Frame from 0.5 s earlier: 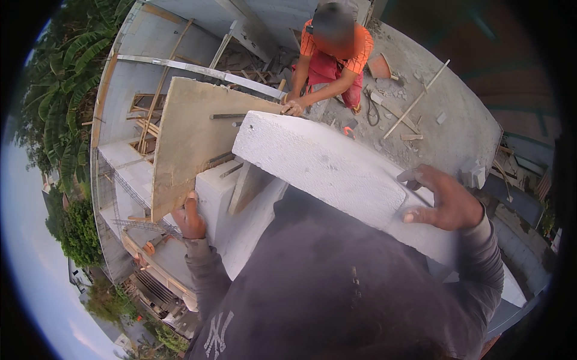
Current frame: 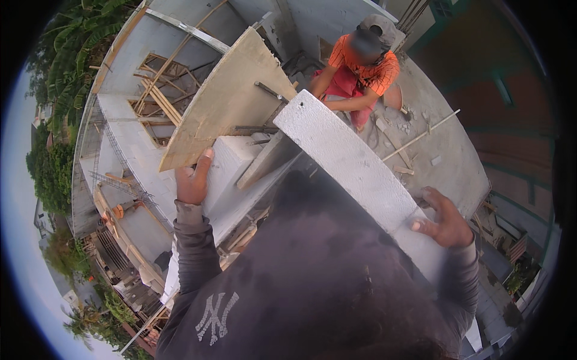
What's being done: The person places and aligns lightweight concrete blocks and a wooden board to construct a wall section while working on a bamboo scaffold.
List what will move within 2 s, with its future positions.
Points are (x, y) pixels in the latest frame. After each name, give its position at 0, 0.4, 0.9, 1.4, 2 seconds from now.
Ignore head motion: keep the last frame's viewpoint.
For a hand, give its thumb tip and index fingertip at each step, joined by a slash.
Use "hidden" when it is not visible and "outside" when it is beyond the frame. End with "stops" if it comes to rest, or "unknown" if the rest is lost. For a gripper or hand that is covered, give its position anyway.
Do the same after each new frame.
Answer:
plywood board: (230, 97) (235, 99) (245, 107) (262, 115) (247, 104)
left hand: (209, 153)/(207, 141) (217, 153)/(215, 139) (236, 174)/(223, 142) (236, 180)/(229, 145) (228, 166)/(218, 151)
right hand: (411, 231)/(412, 196) (415, 226)/(416, 193) (369, 223)/(399, 156) (373, 207)/(394, 149) (360, 192)/(395, 151)

